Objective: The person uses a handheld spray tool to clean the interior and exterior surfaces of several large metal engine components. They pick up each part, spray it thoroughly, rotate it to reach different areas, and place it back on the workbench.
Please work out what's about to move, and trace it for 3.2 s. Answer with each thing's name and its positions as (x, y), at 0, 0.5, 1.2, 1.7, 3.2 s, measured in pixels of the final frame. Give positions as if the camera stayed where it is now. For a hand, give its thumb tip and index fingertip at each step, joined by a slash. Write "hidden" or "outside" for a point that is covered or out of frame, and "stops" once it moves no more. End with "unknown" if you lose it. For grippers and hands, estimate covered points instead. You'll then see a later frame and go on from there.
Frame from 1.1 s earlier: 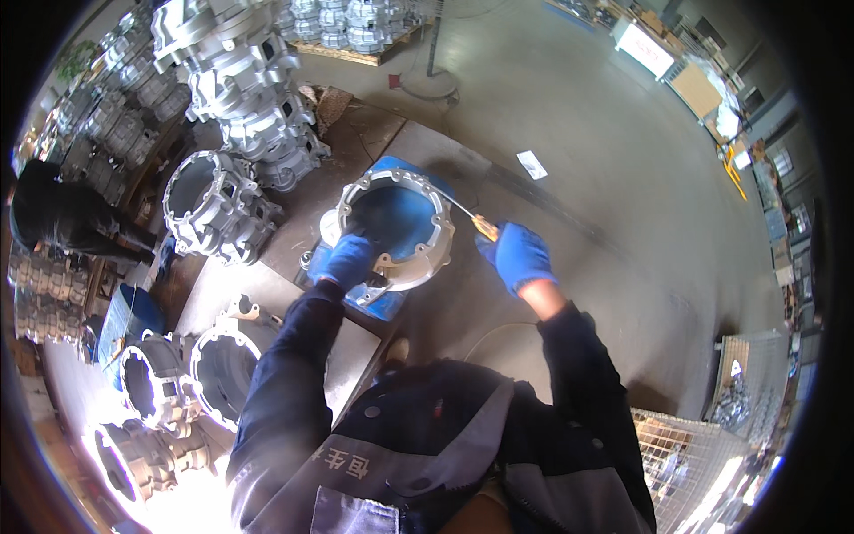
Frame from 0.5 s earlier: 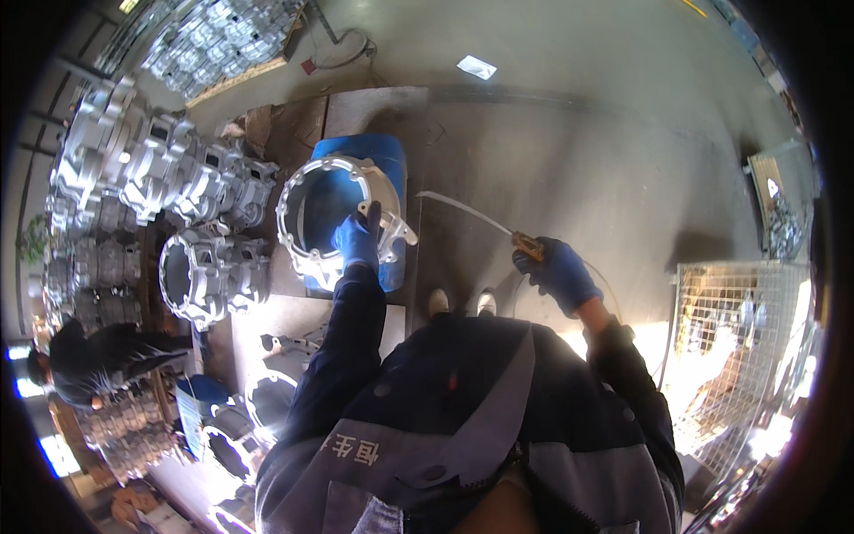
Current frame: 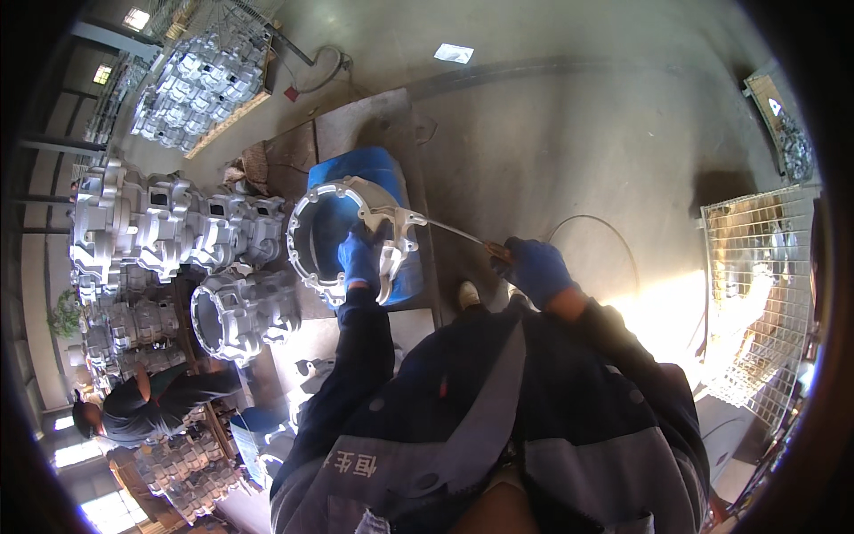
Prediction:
orange spray gun with long nozzle: (495, 250) (501, 251) (477, 219) (493, 242) (509, 248)
left hand: (385, 225)/(368, 229) (374, 237)/(362, 238) (365, 250)/(362, 248) (364, 249)/(362, 249) (366, 263)/(352, 254)
right hand: (497, 260)/(511, 254) (505, 270)/(509, 265) (472, 234)/(475, 236) (495, 264)/(497, 263) (514, 270)/(511, 274)

